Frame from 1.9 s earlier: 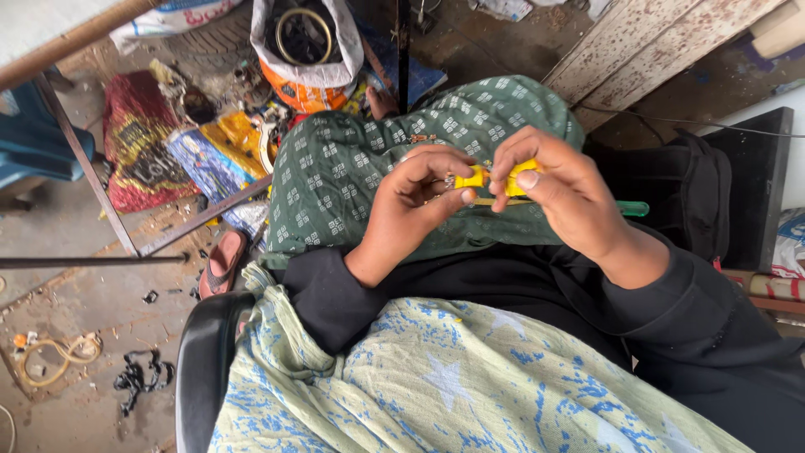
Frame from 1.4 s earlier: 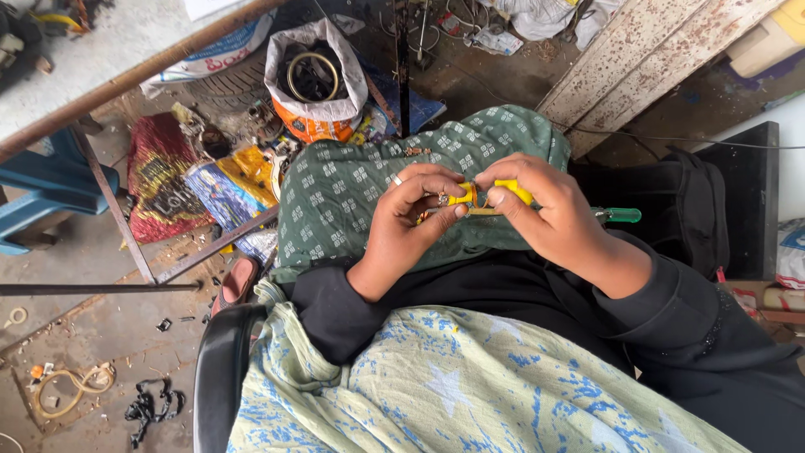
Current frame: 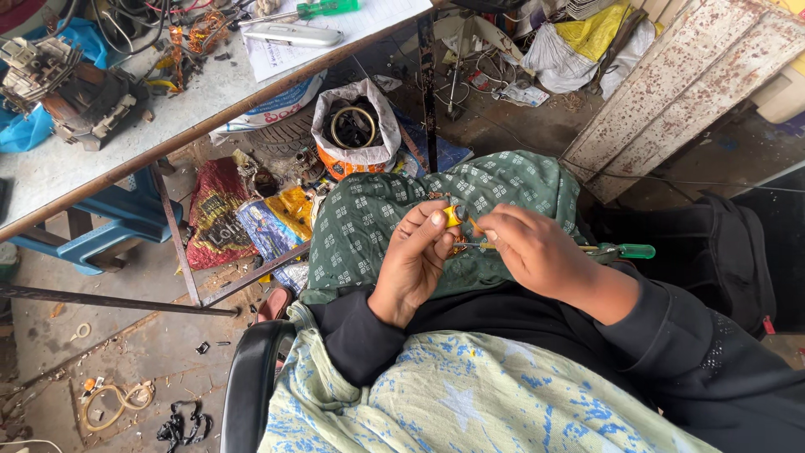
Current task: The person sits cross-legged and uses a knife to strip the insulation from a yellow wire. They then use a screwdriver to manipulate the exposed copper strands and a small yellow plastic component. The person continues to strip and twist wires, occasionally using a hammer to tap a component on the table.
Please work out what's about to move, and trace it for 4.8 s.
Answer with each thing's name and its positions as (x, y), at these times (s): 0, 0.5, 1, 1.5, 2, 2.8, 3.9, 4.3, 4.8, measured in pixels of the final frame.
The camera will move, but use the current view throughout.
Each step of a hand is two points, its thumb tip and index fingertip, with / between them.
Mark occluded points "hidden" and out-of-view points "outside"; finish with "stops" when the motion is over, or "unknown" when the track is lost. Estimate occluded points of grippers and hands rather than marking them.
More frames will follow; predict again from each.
small yellow-taped coil bobbin: (452, 216) (458, 224) (490, 274) (422, 209) (471, 254) (499, 290) (485, 259) (479, 257) (479, 247)
crumpled yellow tape strip: hidden hidden hidden hidden (549, 240) (514, 235) (508, 239) (500, 243) (501, 239)
bundle of copper wire strands: (472, 223) (482, 242) (514, 237) (451, 243) (488, 226) (509, 274) (496, 246) (489, 233) hidden
left hand: (434, 215)/(443, 208) (463, 233)/(452, 221) (488, 290)/(483, 269) (422, 213)/(412, 205) (463, 255)/(473, 234) (497, 302)/(512, 285) (474, 257)/(494, 252) (475, 262)/(493, 250) (471, 252)/(489, 238)
right hand: (493, 237)/(482, 229) (502, 248)/(498, 250) (525, 197)/(531, 199) (466, 277)/(474, 269) (523, 228)/(514, 224) (511, 244)/(493, 230) (508, 245)/(500, 238) (512, 239)/(497, 234) (507, 244)/(493, 227)

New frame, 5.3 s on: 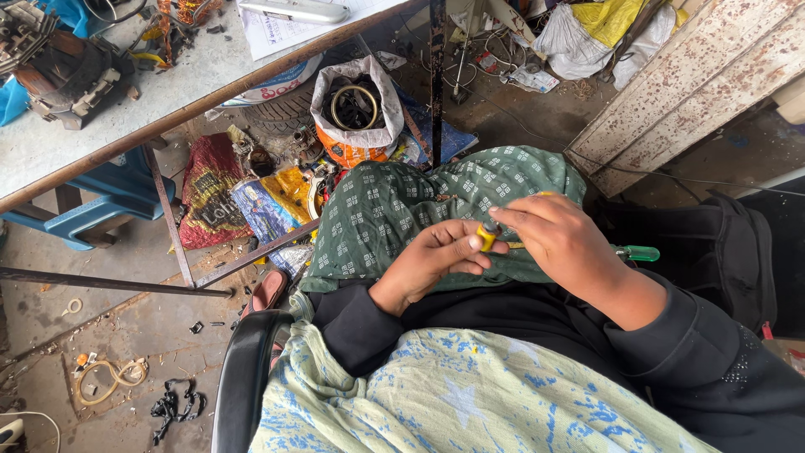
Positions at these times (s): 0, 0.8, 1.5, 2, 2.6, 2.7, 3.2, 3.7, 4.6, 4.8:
small yellow-taped coil bobbin: (487, 234) (470, 216) (437, 211) (493, 252) (413, 187) (428, 201) (473, 255) (492, 261) (492, 236) (493, 234)
crumpled yellow tape strip: (545, 195) hidden hidden hidden hidden hidden (596, 179) (556, 210) (506, 242) (509, 239)
bundle of copper wire strands: hidden (485, 225) (499, 235) (511, 243) (444, 240) (448, 250) (523, 208) (516, 231) hidden hidden
left hand: (474, 239)/(493, 235) (467, 225)/(473, 206) (439, 228)/(435, 199) (471, 260)/(487, 231) (414, 198)/(409, 177) (425, 211)/(423, 189) (465, 265)/(478, 239) (477, 266)/(500, 254) (480, 240)/(496, 238) (482, 239)/(500, 236)
right hand: (518, 229)/(495, 210) (493, 244)/(501, 238) (505, 214)/(504, 212) (543, 231)/(537, 236) (479, 304)/(479, 288) (481, 312)/(478, 292) (572, 165)/(567, 170) (545, 170)/(540, 168) (494, 241)/(504, 241) (489, 244)/(510, 243)

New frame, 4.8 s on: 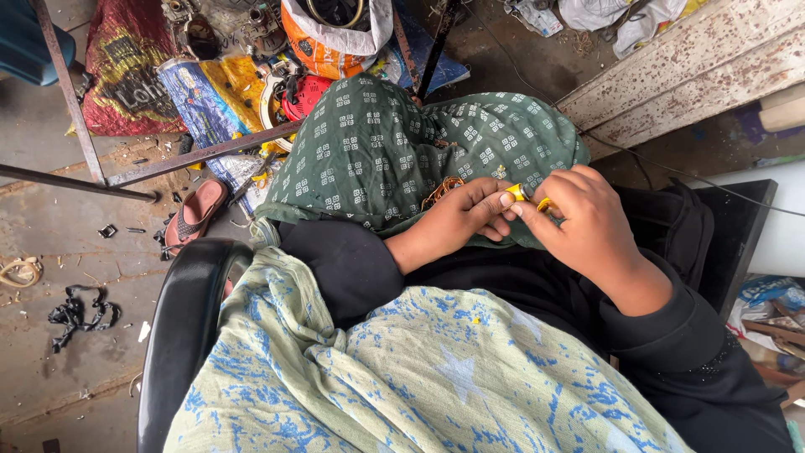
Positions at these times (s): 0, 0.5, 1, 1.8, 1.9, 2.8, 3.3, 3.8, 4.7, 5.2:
small yellow-taped coil bobbin: (514, 194) (474, 151) (501, 187) (502, 195) (500, 188) (464, 128) (447, 126) (516, 215) (521, 219) (512, 202)
crumpled yellow tape strip: (545, 204) (559, 218) (552, 187) (491, 235) (484, 248) (477, 156) hidden hidden hidden hidden
left hand: (504, 197)/(519, 197) (480, 166)/(473, 145) (506, 207)/(512, 172) (506, 215)/(514, 175) (502, 208)/(511, 168) (465, 146)/(463, 114) (449, 146)/(445, 105) (511, 236)/(524, 194) (515, 238)/(532, 200) (507, 224)/(522, 182)
right hand: (520, 206)/(544, 208) (523, 221)/(541, 212) (543, 185)/(548, 180) (493, 230)/(490, 207) (490, 231)/(495, 218) (516, 219)/(544, 152) (535, 223)/(547, 190) (556, 225)/(566, 215) (544, 228)/(560, 222) (540, 222)/(553, 211)

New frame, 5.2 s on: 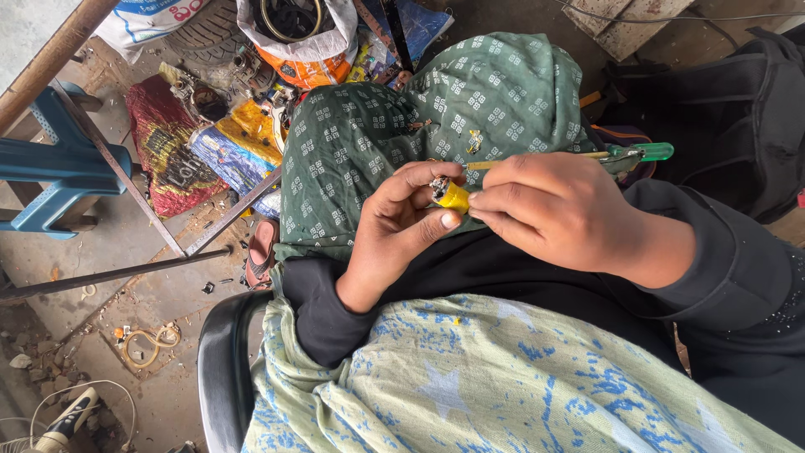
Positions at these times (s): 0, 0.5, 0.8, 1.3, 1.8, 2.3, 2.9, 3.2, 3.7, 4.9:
small yellow-taped coil bobbin: (450, 196) (463, 206) (450, 200) (462, 210) (456, 205) (460, 208) (454, 203) (460, 205) (466, 205) (468, 192)
left hand: (454, 220)/(454, 171) (466, 230)/(466, 180) (458, 224)/(447, 180) (466, 232)/(458, 190) (463, 229)/(453, 186) (465, 230)/(454, 190) (458, 221)/(456, 186) (462, 225)/(458, 186) (468, 225)/(472, 184) (465, 215)/(476, 177)
right hand: (476, 213)/(479, 199) (490, 201)/(494, 190) (480, 211)/(479, 198) (484, 211)/(491, 203) (484, 215)/(486, 206) (487, 213)/(489, 205) (481, 218)/(482, 206) (481, 221)/(487, 208) (486, 210)/(493, 204) (492, 186)/(489, 181)

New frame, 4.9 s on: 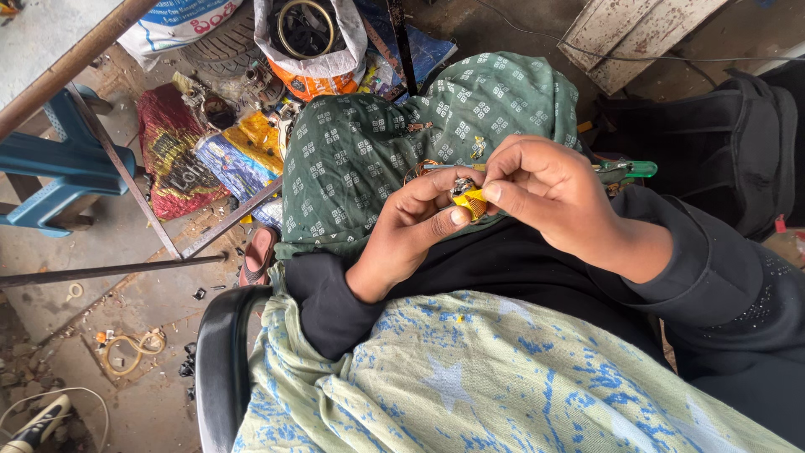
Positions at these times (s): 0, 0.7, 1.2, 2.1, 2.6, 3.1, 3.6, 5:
small yellow-taped coil bobbin: (469, 198) (470, 191) (459, 190) (456, 179) (447, 168) (450, 165) hidden (422, 171)
wide yellow tape strip: (475, 200) (481, 192) (473, 190) (480, 171) (521, 145) (333, 271) hidden hidden
left hand: (465, 219)/(477, 184) (472, 213)/(470, 180) (478, 212)/(471, 173) (469, 202)/(471, 156) (442, 186)/(450, 146) (436, 178)/(438, 138) (409, 179)/(420, 138) (427, 188)/(417, 156)
right hand: (492, 192)/(489, 188) (498, 190)/(501, 181) (497, 187)/(494, 179) (515, 154)/(507, 149) (555, 123)/(549, 113) (365, 256)/(340, 250) (390, 229)/(376, 224) (429, 164)/(429, 155)

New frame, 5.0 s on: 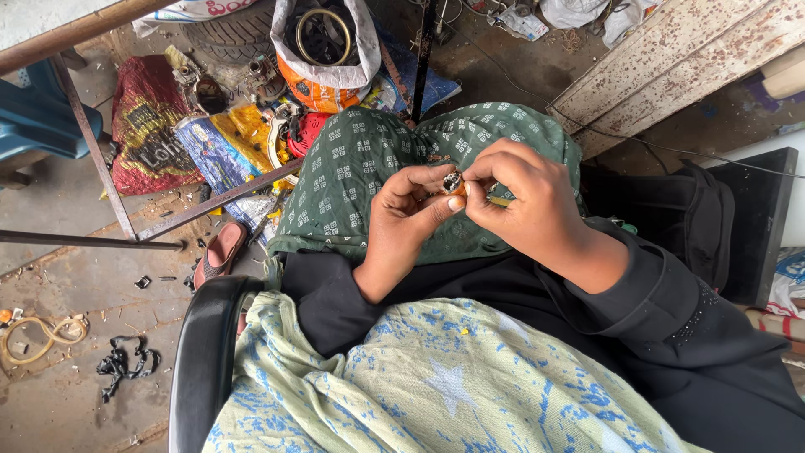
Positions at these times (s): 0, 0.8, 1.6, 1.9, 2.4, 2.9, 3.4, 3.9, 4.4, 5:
small yellow-taped coil bobbin: (454, 187) (461, 192) (462, 190) (469, 189) (464, 186) (459, 182) (461, 183) (473, 203) (450, 187) (435, 183)
thin copper wire with yellow tip: hidden hidden hidden hidden (472, 188) (478, 173) (479, 168) (487, 190) (515, 146) (519, 144)
left hand: (456, 204)/(452, 173) (461, 210)/(451, 183) (462, 207)/(455, 176) (464, 206)/(466, 169) (463, 199)/(472, 170) (443, 187)/(459, 155) (447, 186)/(460, 152) (477, 215)/(484, 188) (434, 178)/(463, 174) (437, 177)/(452, 193)
right hand: (471, 181)/(475, 173) (475, 192)/(482, 183) (480, 190)/(485, 179) (484, 182)/(494, 174) (479, 185)/(489, 177) (492, 168)/(479, 160) (485, 174)/(479, 162) (504, 179)/(499, 167) (565, 129)/(567, 127) (604, 103)/(599, 103)

